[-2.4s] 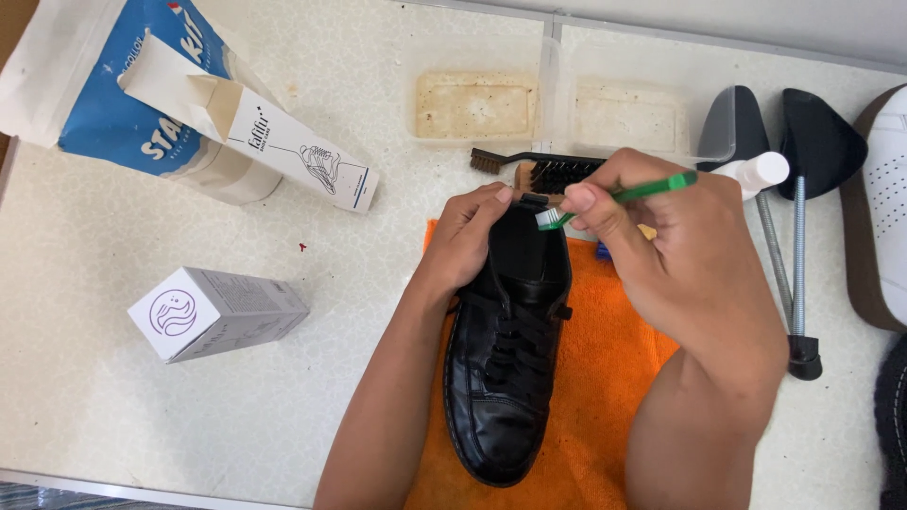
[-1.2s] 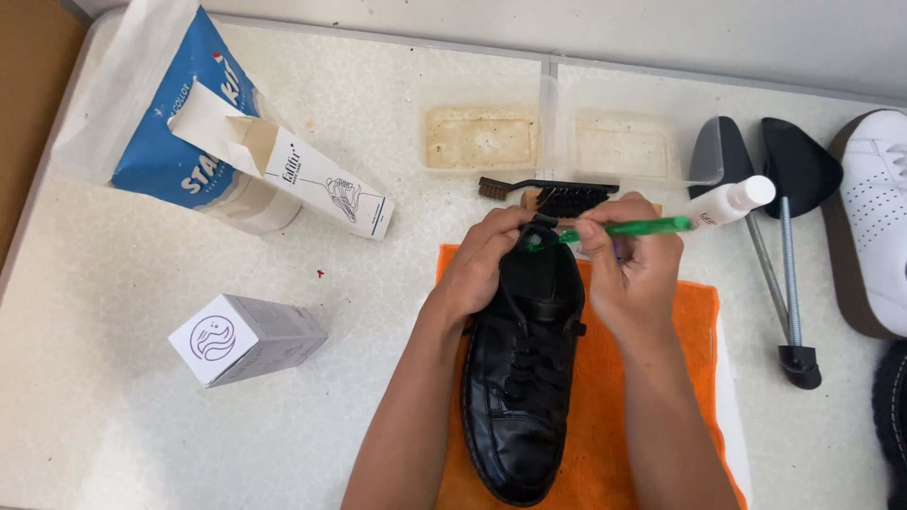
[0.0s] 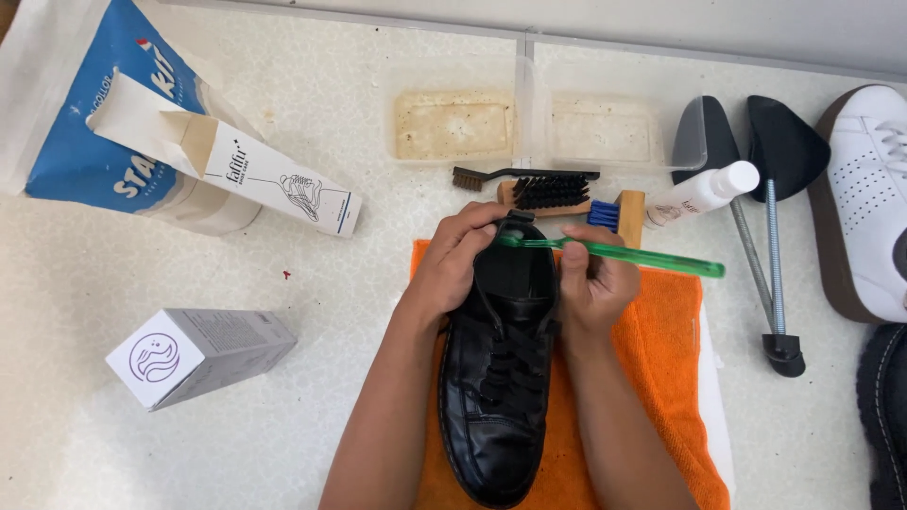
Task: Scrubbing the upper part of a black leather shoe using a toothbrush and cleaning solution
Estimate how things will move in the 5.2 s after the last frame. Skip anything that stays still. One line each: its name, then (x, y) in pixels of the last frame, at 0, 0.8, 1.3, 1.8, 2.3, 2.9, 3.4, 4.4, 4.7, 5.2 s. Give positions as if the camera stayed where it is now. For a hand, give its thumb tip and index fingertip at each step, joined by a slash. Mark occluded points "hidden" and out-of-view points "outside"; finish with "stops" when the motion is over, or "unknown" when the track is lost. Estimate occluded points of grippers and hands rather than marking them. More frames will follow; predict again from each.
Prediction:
green toothbrush: (609, 251) (622, 261) (585, 210) (552, 219) (563, 203) (534, 205) (556, 221) (577, 203) (575, 210) (573, 186)
right hand: (575, 236)/(567, 227) (599, 245)/(581, 232) (534, 218)/(548, 188) (517, 226)/(514, 234) (527, 214)/(525, 223) (511, 217)/(502, 227) (521, 216)/(515, 228) (536, 214)/(529, 220) (533, 216)/(538, 221) (533, 205)/(538, 202)

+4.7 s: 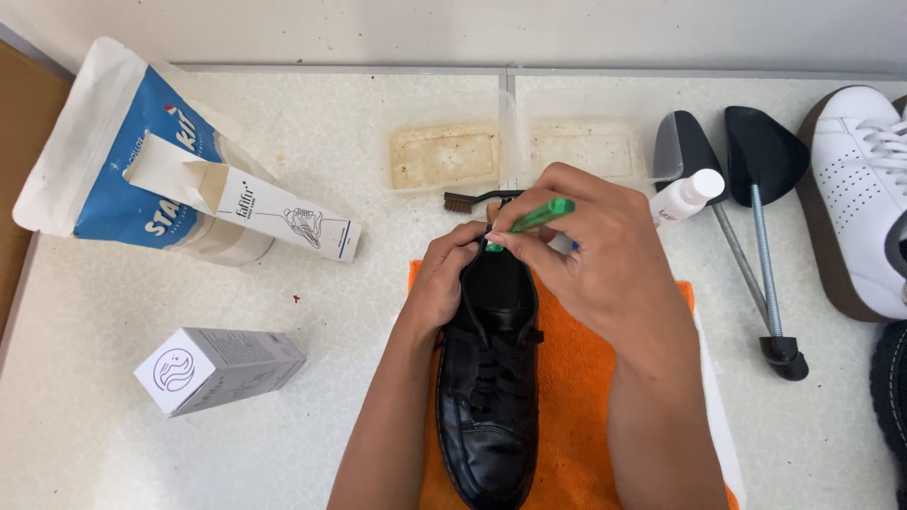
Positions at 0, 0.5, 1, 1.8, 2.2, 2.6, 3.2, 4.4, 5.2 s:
green toothbrush: (527, 222) (530, 202) (535, 198) (506, 197) (536, 197) (525, 201) (518, 213) (510, 198) (549, 208)
right hand: (491, 230)/(496, 233) (496, 221)/(501, 218) (492, 216)/(493, 212) (476, 213)/(484, 209) (495, 212)/(505, 215) (487, 218)/(496, 220) (485, 226)/(482, 231) (496, 207)/(488, 189) (528, 218)/(517, 223)

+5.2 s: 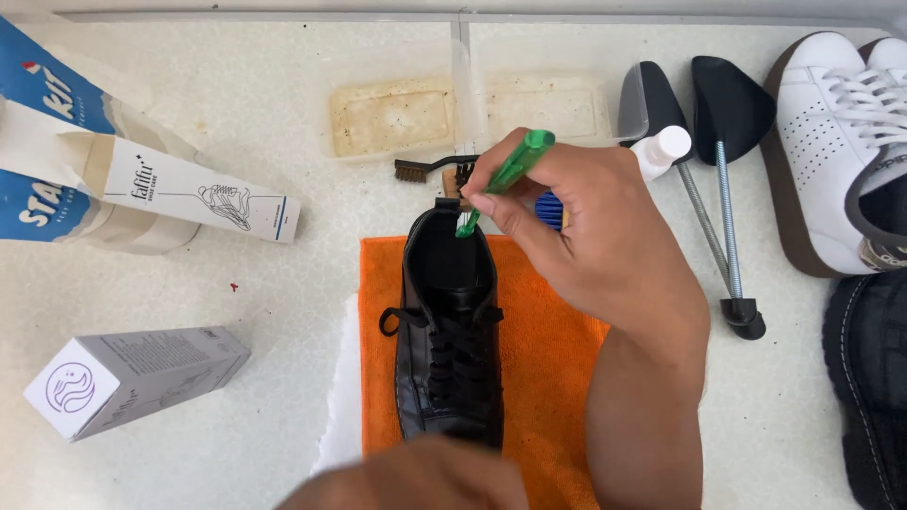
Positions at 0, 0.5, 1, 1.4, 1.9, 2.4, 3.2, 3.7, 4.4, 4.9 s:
green toothbrush: (500, 183) (509, 186) (449, 179) (502, 167) (502, 172) (507, 185) (526, 246) (514, 309) (446, 192) (446, 171)
left hand: (374, 394)/(439, 438) (409, 191)/(450, 195) (412, 199)/(458, 177) (413, 198)/(471, 211) (414, 194)/(469, 218) (432, 200)/(452, 227) (430, 196)/(459, 229) (423, 198)/(467, 225) (413, 194)/(469, 193) (415, 219)/(468, 176)
right hand: (477, 196)/(465, 201) (474, 199)/(468, 202) (426, 186)/(418, 175) (504, 135)/(474, 169) (488, 144)/(483, 172) (512, 147)/(497, 171) (541, 234)/(532, 231) (534, 320)/(537, 312) (423, 164)/(422, 183) (424, 128)/(416, 145)

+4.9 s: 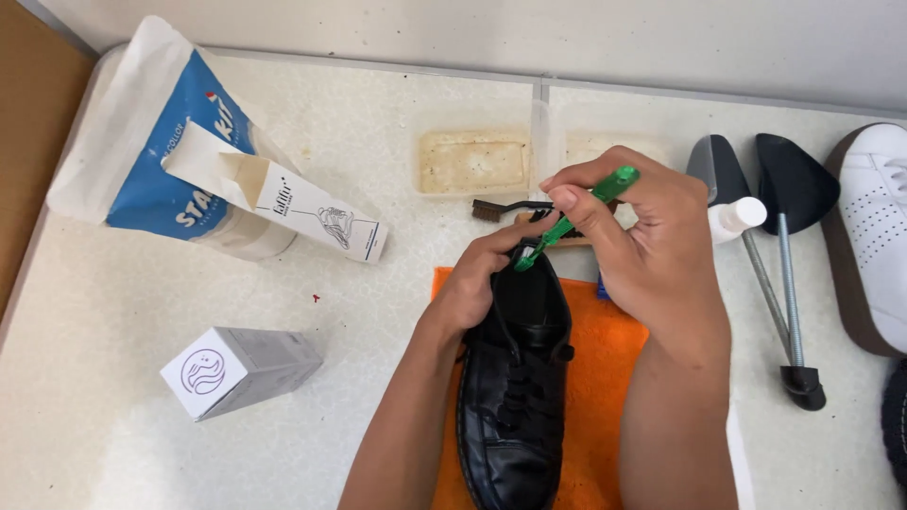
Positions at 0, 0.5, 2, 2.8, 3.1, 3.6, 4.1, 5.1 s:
green toothbrush: (572, 220) (602, 216) (590, 207) (550, 207) (563, 200) (604, 216) (587, 220) (579, 239)
left hand: (504, 255)/(556, 222) (505, 259)/(554, 225) (513, 261)/(548, 240) (517, 258)/(547, 244) (519, 259)/(553, 228) (515, 262)/(547, 241) (515, 261)/(546, 241) (521, 253)/(541, 251)
right hand: (562, 183)/(546, 194) (596, 179)/(578, 190) (580, 191)/(568, 197) (540, 209)/(511, 201) (544, 193)/(531, 190) (584, 205)/(573, 193) (567, 209)/(555, 199) (548, 229)/(531, 217)

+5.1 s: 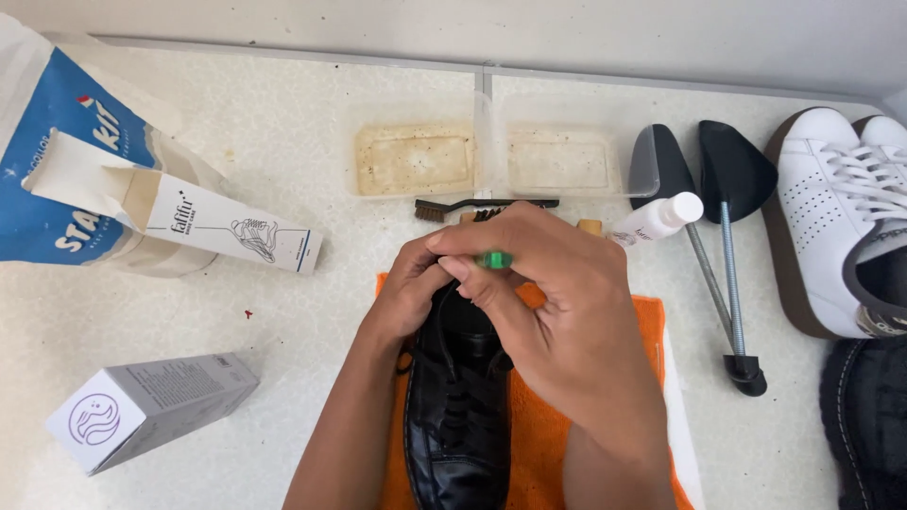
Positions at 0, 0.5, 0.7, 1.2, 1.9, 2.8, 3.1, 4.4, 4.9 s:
green toothbrush: (486, 264) (559, 224) (584, 226) (569, 254) (554, 253) (560, 256) (564, 258) (555, 258) (586, 260)
left hand: (458, 261)/(478, 258) (451, 271)/(480, 256) (450, 273)/(481, 250) (447, 276)/(482, 252) (444, 265)/(487, 243) (431, 244)/(479, 254) (432, 240)/(479, 254) (423, 237)/(475, 261) (451, 260)/(484, 260)
right hand: (451, 255)/(434, 241) (560, 202)/(550, 185) (612, 202)/(602, 174) (650, 227)/(627, 225) (630, 233)/(619, 237) (629, 240)/(639, 242) (628, 241)/(640, 246) (624, 239)/(635, 244) (661, 249)/(665, 253)

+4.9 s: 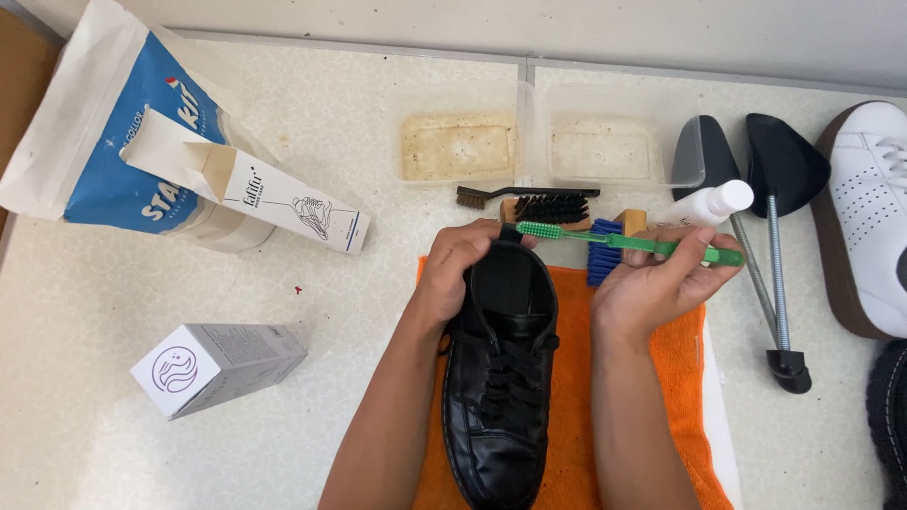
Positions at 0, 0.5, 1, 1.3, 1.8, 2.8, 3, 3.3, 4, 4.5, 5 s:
green toothbrush: (628, 244) (662, 254) (701, 179) (697, 180) (644, 188) (624, 207) (659, 203) (568, 233) (564, 221) (560, 238) (516, 230)
left hand: (495, 239)/(527, 241) (525, 256)/(493, 259) (516, 241)/(494, 259) (514, 241)/(517, 239) (510, 233)/(521, 240) (502, 236)/(510, 243) (500, 242)/(518, 236) (512, 237)/(514, 240) (498, 225)/(527, 233) (472, 218)/(525, 227) (456, 212)/(521, 224)
right hand: (707, 233)/(711, 238) (755, 225)/(752, 232) (781, 117)/(801, 123) (728, 130)/(788, 121) (659, 165)/(680, 134) (625, 184)/(659, 159) (653, 176)/(702, 164) (551, 221)/(576, 213) (534, 203)/(559, 208) (526, 241)/(534, 224) (495, 224)/(487, 239)

